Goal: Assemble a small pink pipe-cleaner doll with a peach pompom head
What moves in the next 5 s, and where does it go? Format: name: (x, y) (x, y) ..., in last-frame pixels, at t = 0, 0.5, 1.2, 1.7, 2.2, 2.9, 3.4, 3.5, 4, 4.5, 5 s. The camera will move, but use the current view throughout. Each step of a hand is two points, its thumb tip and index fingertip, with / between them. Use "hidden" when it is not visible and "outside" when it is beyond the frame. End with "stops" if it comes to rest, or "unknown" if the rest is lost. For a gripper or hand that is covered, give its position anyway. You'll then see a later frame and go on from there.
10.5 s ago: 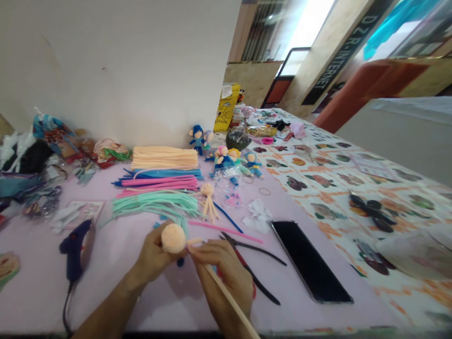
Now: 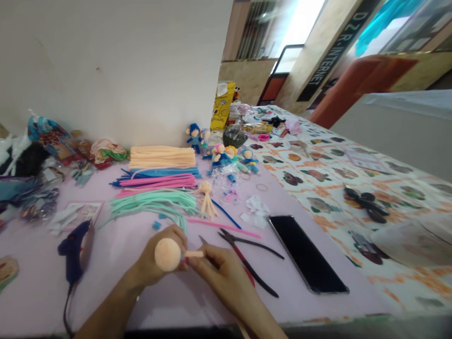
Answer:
pink pipe-cleaner doll with peach head: (173, 256) (174, 252) (176, 262) (178, 267) (177, 270) (180, 251) (181, 253) (182, 255) (181, 263) (178, 258) (178, 256)
long peach pipe cleaner: (244, 331) (241, 330) (237, 328) (243, 323) (238, 325) outside (292, 309) (279, 286) (263, 296) (246, 307) (228, 319)
left hand: (189, 266)/(183, 254) (188, 265)/(182, 253) (187, 281)/(185, 258) (183, 291)/(184, 263) (186, 301)/(181, 272) (193, 260)/(182, 247) (194, 259)/(182, 249) (195, 261)/(182, 250) (189, 270)/(184, 263) (182, 264)/(182, 249) (178, 265)/(181, 247)
right hand: (188, 254)/(198, 272) (193, 252)/(190, 259) (187, 257)/(192, 269) (183, 266)/(193, 272) (180, 269)/(193, 272) (199, 256)/(196, 266) (198, 251)/(192, 260) (196, 253)/(191, 261) (183, 252)/(191, 253) (178, 243)/(189, 249) (182, 250)/(185, 256)

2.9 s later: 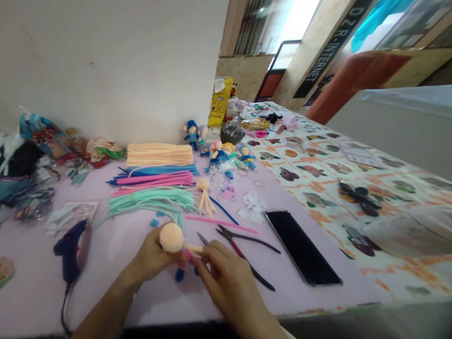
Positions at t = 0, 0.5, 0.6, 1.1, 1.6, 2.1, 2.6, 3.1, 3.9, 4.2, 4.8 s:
pink pipe-cleaner doll with peach head: (178, 248) (180, 250) (181, 252) (179, 260) (176, 255) (176, 253) (174, 251) (172, 248) (176, 242) (177, 243) (179, 251)
long peach pipe cleaner: (286, 332) (289, 302) (276, 280) (261, 291) (244, 302) (226, 314) (235, 316) (234, 320) (253, 288) (231, 296) (289, 210)
left hand: (191, 257)/(180, 244) (192, 256)/(180, 246) (193, 257)/(181, 247) (187, 267)/(183, 259) (180, 261)/(181, 246) (176, 262)/(179, 244) (182, 260)/(175, 244) (187, 264)/(178, 240) (188, 247)/(181, 241) (190, 249)/(182, 242) (192, 261)/(186, 252)
right hand: (197, 252)/(194, 262) (196, 247)/(190, 257) (194, 250)/(189, 258) (181, 249)/(189, 249) (176, 240)/(187, 246) (180, 247)/(183, 253) (179, 245)/(181, 256) (179, 245)/(182, 254) (193, 252)/(191, 253) (200, 251)/(190, 254) (184, 242)/(193, 244)

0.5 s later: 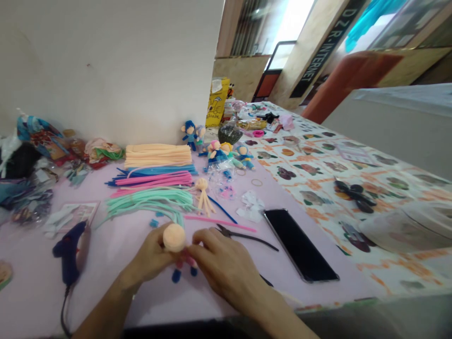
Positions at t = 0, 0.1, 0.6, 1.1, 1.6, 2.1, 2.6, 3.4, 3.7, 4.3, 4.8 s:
pink pipe-cleaner doll with peach head: (179, 250) (180, 251) (178, 259) (176, 254) (175, 253) (173, 250) (171, 247) (175, 241) (176, 242) (178, 250) (177, 248)
long peach pipe cleaner: (286, 298) (274, 276) (258, 287) (242, 298) (225, 310) (234, 313) (232, 316) (251, 285) (230, 293) (285, 207) (232, 206)
left hand: (191, 254)/(179, 245) (192, 256)/(180, 246) (186, 266)/(182, 258) (179, 260)/(180, 245) (175, 261)/(178, 243) (181, 259)/(174, 244) (186, 263)/(176, 240) (187, 246)/(180, 240) (189, 248)/(181, 242) (191, 260)/(185, 251) (189, 254)/(188, 248)
right hand: (195, 246)/(189, 255) (193, 248)/(188, 257) (180, 248)/(187, 248) (175, 239)/(185, 245) (179, 246)/(182, 252) (178, 245)/(180, 255) (178, 244)/(181, 253) (192, 251)/(190, 252) (199, 250)/(189, 253) (182, 241)/(192, 243) (179, 232)/(188, 235)

